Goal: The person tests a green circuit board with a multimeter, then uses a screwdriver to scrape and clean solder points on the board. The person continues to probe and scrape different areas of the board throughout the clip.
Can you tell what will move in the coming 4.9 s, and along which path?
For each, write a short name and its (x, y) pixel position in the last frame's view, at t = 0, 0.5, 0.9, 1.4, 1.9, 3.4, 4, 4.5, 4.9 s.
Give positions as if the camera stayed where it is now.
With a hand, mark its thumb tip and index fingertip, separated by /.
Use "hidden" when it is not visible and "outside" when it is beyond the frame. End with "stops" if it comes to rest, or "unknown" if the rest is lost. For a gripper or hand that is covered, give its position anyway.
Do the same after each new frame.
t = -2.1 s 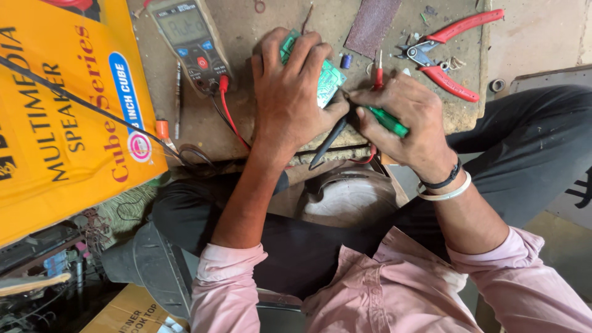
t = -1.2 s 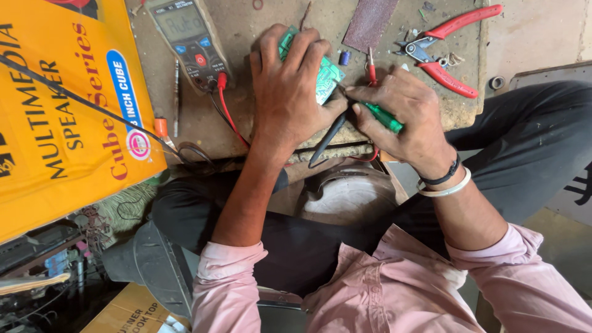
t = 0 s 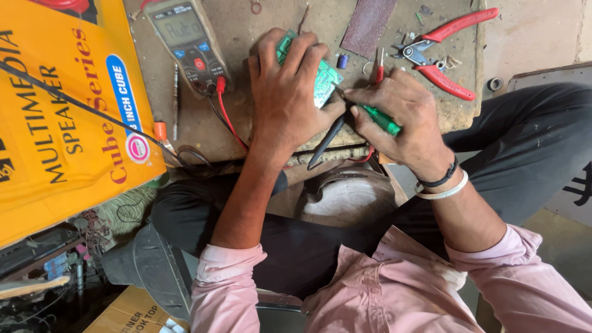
green circuit board: (311, 68) (309, 70) (310, 68) (309, 68) (310, 65) (288, 57) (295, 58) stops
green-handled screwdriver: (374, 115) (377, 114) (373, 114) (373, 115) (375, 113) (389, 103) (390, 102) (383, 107) (368, 109)
left hand: (336, 96)/(324, 49) (334, 96)/(322, 50) (333, 96)/(322, 51) (334, 96)/(322, 52) (334, 93)/(323, 51) (330, 63)/(302, 30) (322, 78)/(312, 43) (331, 78)/(313, 42) (331, 76)/(317, 44)
right hand: (358, 114)/(353, 94) (360, 113)/(355, 95) (357, 114)/(352, 94) (357, 115)/(351, 95) (358, 112)/(352, 93) (371, 98)/(372, 79) (371, 98)/(373, 77) (362, 105)/(366, 86) (355, 110)/(351, 88)

